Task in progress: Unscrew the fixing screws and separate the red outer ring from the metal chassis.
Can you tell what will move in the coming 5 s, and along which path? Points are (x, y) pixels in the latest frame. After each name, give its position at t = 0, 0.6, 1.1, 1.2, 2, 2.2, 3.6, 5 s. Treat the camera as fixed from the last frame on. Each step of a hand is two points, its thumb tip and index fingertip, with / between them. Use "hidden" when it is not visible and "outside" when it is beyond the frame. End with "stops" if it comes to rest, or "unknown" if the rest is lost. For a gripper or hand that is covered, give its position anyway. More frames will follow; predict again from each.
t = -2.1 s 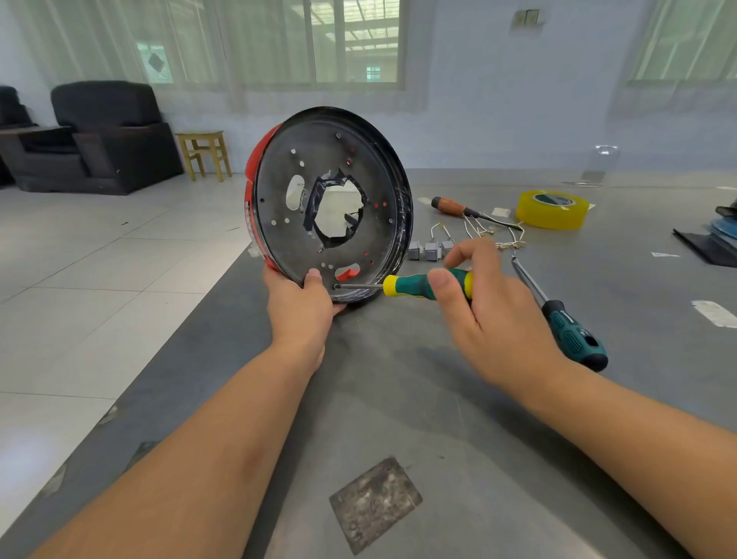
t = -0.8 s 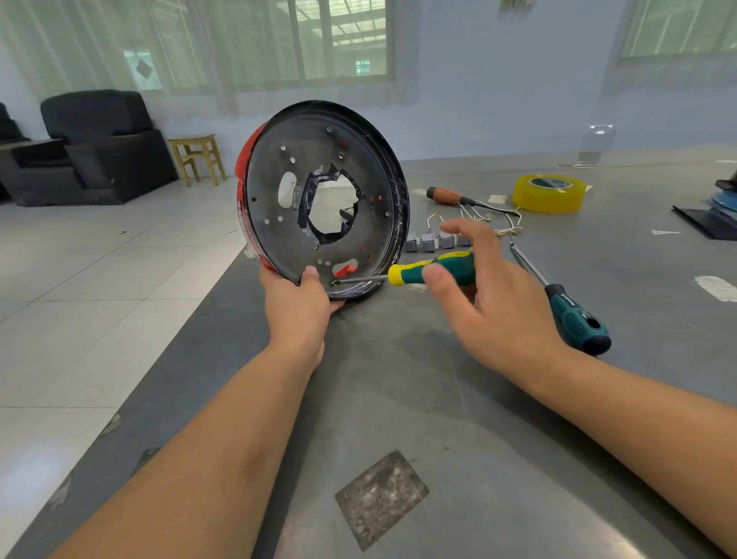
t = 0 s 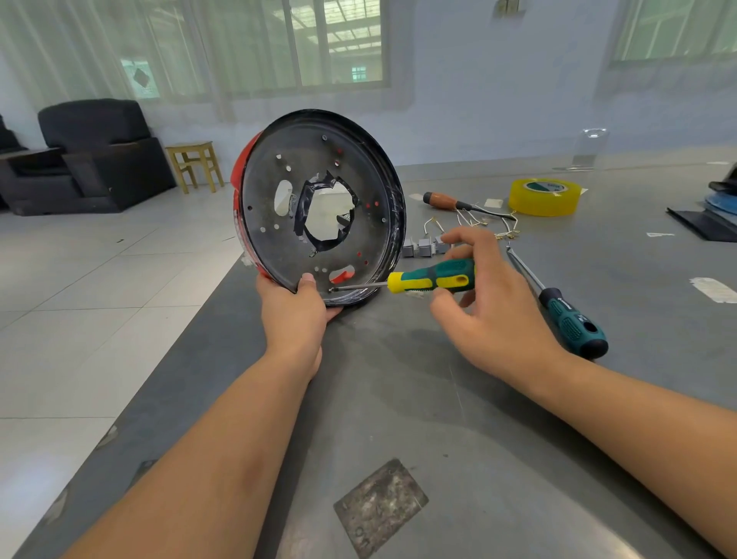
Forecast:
round metal chassis with red outer ring: (320, 209) (320, 209) (321, 209) (321, 210) (314, 207) (311, 207) (298, 203) (295, 204)
green and yellow screwdriver: (416, 280) (416, 278) (421, 279) (424, 278) (435, 280) (437, 281) (426, 327) (430, 331)
small metal screw: (332, 289) (332, 289) (331, 289) (333, 289) (342, 297) (345, 298) (321, 340) hidden
right hand: (433, 283)/(443, 244) (432, 276)/(438, 241) (439, 282)/(440, 258) (440, 286)/(444, 261) (464, 274)/(464, 254) (468, 268)/(468, 257) (445, 327)/(436, 316) (319, 322)/(325, 319)

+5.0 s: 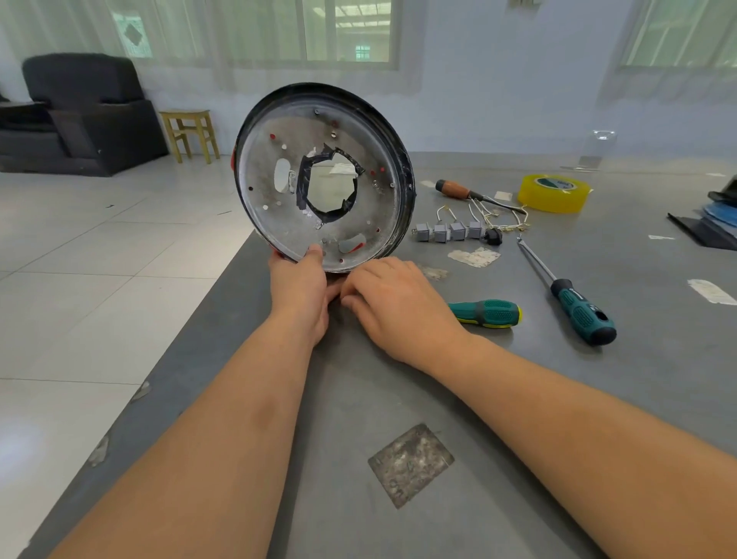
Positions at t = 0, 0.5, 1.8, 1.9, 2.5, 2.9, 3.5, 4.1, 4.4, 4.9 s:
round metal chassis with red outer ring: (324, 179) (350, 179) (370, 188) (370, 188) (369, 186) (368, 187) (381, 183) (391, 177) (371, 150) (379, 166)
small metal screw: hidden hidden hidden hidden hidden hidden hidden (459, 222) (418, 228) (402, 250)
left hand: (318, 251)/(304, 238) (330, 248)/(309, 234) (347, 248)/(330, 233) (346, 249)/(330, 233) (344, 248)/(331, 234) (344, 247)/(330, 234) (346, 233)/(341, 230) (331, 208)/(339, 220) (375, 220)/(358, 223) (349, 218)/(348, 223)
right hand: (346, 296)/(350, 293) (476, 258)/(469, 261) (537, 229)/(534, 234) (557, 241)/(554, 245) (525, 236)/(526, 240) (540, 241)/(534, 230) (495, 204)/(493, 196) (459, 239)/(452, 230) (405, 246)/(401, 220) (425, 232)/(419, 226)

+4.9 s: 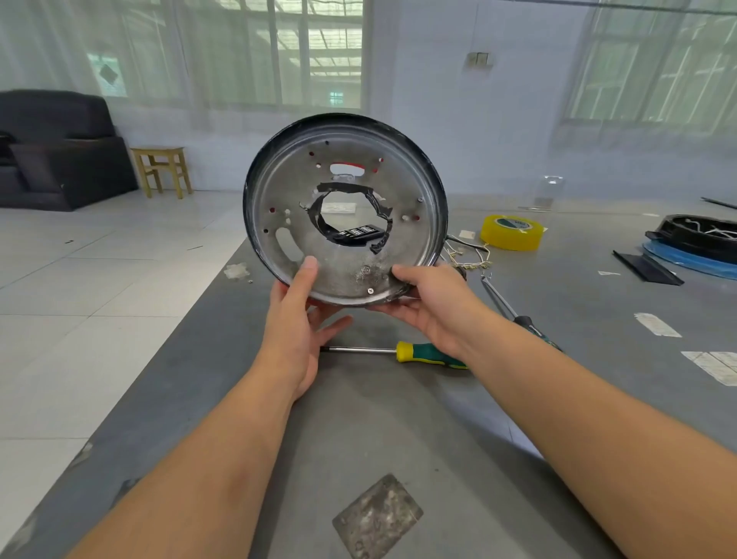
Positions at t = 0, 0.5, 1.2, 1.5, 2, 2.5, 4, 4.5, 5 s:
round metal chassis with red outer ring: (346, 211) (327, 209) (306, 228) (311, 227) (334, 230) (344, 230) (356, 232) (357, 237) (343, 233)
green and yellow screwdriver: (417, 353) (417, 353) (421, 353) (427, 336) (419, 339) (418, 342) (415, 346) (417, 323) (416, 324)
small metal screw: (370, 290) (341, 290) (326, 302) (326, 304) (337, 308) stops
left hand: (316, 261)/(316, 264) (322, 284)/(316, 272) (310, 302)/(279, 274) (307, 300)/(286, 277) (314, 297)/(296, 277) (313, 295)/(285, 268) (322, 292)/(294, 255) (326, 294)/(309, 260) (320, 292)/(292, 265)
right hand: (391, 273)/(386, 267) (382, 260)/(377, 274) (417, 360)/(417, 348) (423, 342)/(425, 334) (415, 342)/(418, 337) (411, 342)/(416, 343) (412, 342)/(421, 364) (442, 333)/(419, 306) (426, 312)/(430, 298)

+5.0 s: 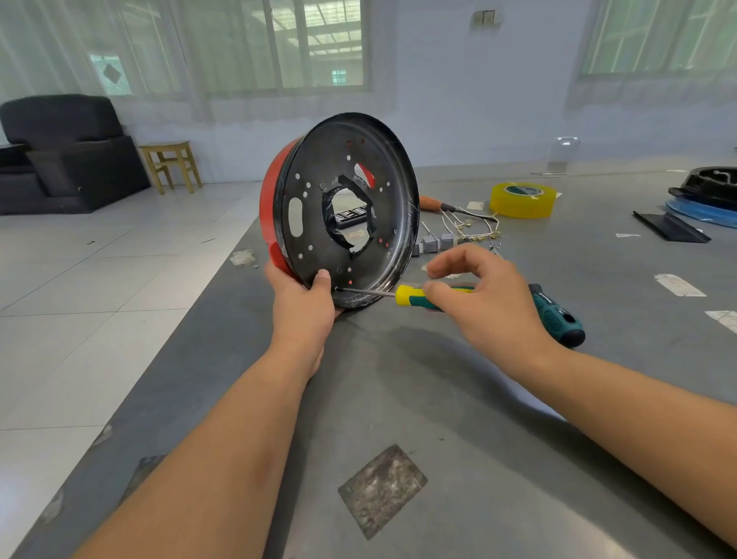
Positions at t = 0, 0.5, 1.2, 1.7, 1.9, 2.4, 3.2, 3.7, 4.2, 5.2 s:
round metal chassis with red outer ring: (341, 211) (329, 210) (331, 210) (338, 212) (338, 212) (332, 211) (337, 211) (336, 211) (335, 211) (325, 210)
green and yellow screwdriver: (418, 297) (415, 288) (414, 273) (420, 275) (423, 282) (422, 273) (429, 275) (429, 275) (431, 277) (436, 282)
right hand: (428, 284)/(431, 270) (445, 260)/(443, 260) (434, 262)/(440, 249) (445, 276)/(446, 234) (455, 263)/(452, 244) (436, 278)/(447, 243) (461, 256)/(456, 216) (452, 267)/(464, 218) (453, 271)/(467, 227) (460, 267)/(465, 252)

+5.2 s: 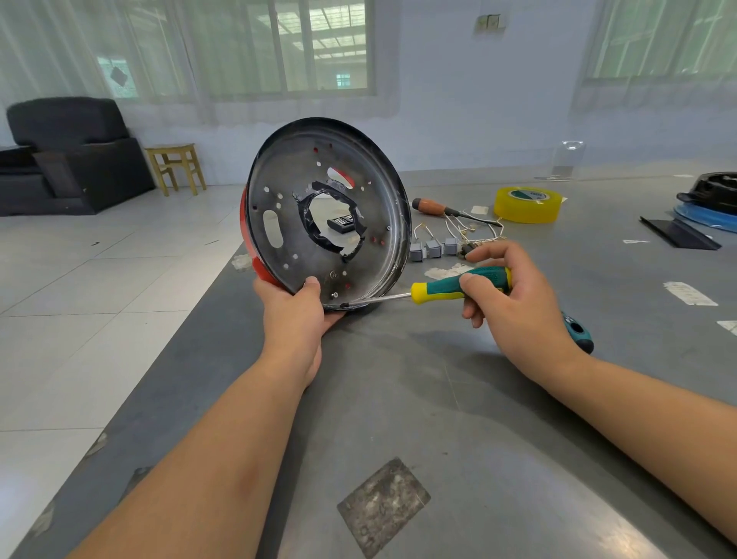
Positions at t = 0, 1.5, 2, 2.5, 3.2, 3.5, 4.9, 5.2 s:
round metal chassis with red outer ring: (327, 214) (338, 205) (339, 207) (338, 208) (337, 211) (336, 212) (362, 205) (346, 208)
green and yellow screwdriver: (440, 289) (422, 338) stops
small metal screw: (335, 295) hidden hidden hidden (357, 256) (401, 258) hidden hidden
left hand: (312, 282)/(287, 265) (305, 265)/(292, 254) (306, 264)/(292, 257) (309, 262)/(294, 256) (307, 266)/(288, 255) (308, 267)/(290, 255) (355, 256)/(312, 249) (352, 263)/(294, 244)
right hand: (464, 274)/(470, 259) (339, 277)/(358, 297) (340, 283)/(347, 282) (341, 283)/(349, 295) (363, 257)/(365, 275) (409, 262)/(401, 257) (420, 260)/(417, 261) (404, 264)/(402, 267)

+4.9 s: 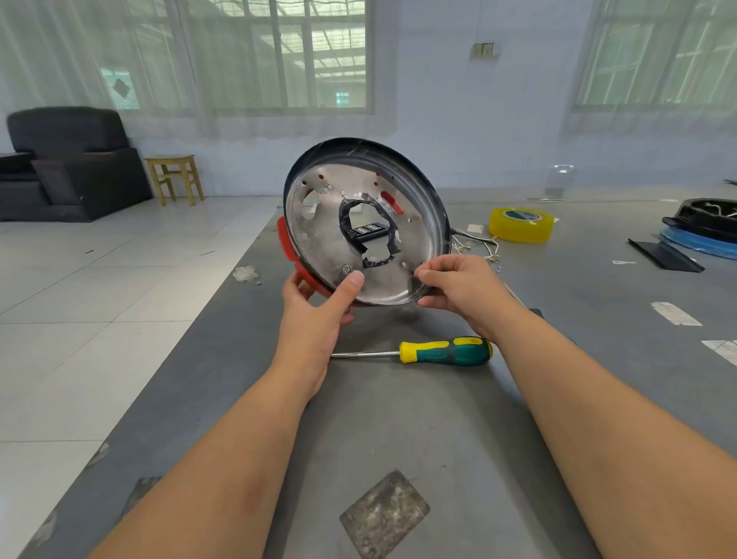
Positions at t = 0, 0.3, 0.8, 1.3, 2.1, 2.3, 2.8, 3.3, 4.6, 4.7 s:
round metal chassis with red outer ring: (365, 222) (349, 225) (340, 228) (347, 231) (347, 233) (349, 233) (348, 233) (350, 234) (353, 213) (346, 210)
left hand: (359, 272)/(315, 264) (355, 278)/(298, 258) (324, 292)/(294, 272) (327, 288)/(297, 269) (324, 286)/(304, 271) (326, 286)/(305, 268) (326, 285)/(304, 268) (326, 284)/(304, 268) (328, 257)/(321, 270) (332, 258)/(327, 269)
right hand: (420, 276)/(417, 277) (404, 280)/(401, 282) (448, 260)/(443, 260) (537, 275)/(532, 276) (498, 262)/(502, 266) (496, 261)/(501, 265) (503, 264)/(502, 265) (494, 266)/(493, 268) (409, 273)/(409, 256) (396, 275)/(399, 254)

